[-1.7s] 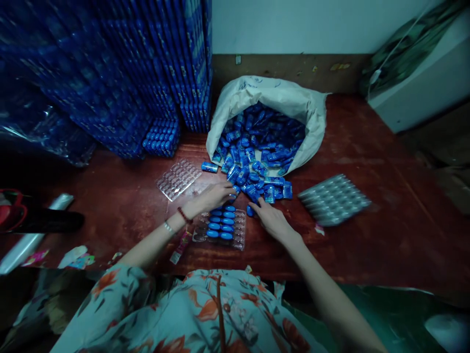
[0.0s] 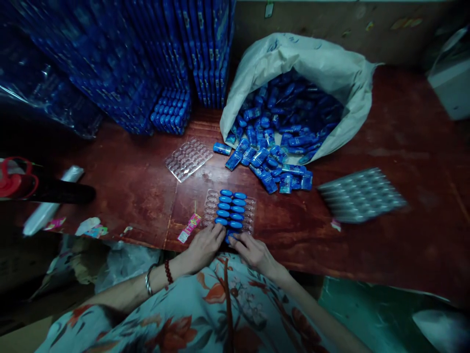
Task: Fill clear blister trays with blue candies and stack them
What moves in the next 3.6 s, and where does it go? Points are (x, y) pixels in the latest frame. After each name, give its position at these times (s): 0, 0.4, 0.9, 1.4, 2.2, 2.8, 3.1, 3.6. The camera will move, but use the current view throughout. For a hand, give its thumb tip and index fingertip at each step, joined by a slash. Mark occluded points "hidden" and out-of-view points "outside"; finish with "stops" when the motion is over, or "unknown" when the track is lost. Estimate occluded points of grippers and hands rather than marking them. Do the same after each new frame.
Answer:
blue wrapped candy: (219, 231) (220, 227) (226, 219) stops
blue wrapped candy: (232, 236) (234, 231) (240, 223) stops
blue wrapped candy: (233, 162) (233, 162) (233, 162) (227, 160) (221, 182) stops
blue wrapped candy: hidden hidden (276, 180) (274, 195) (257, 191) stops
left hand: (215, 238)/(226, 232) (220, 233)/(230, 221) (229, 181)/(234, 172) (229, 165)/(230, 156) (217, 183)/(224, 181) (219, 186)/(226, 188) (228, 170)/(231, 171) (248, 160)/(256, 153)
right hand: (236, 245)/(226, 240) (239, 235)/(231, 228) (272, 184)/(272, 176) (274, 189)/(278, 182) (267, 196)/(254, 189) (261, 192)/(255, 187) (263, 176)/(256, 174) (269, 168)/(265, 157)

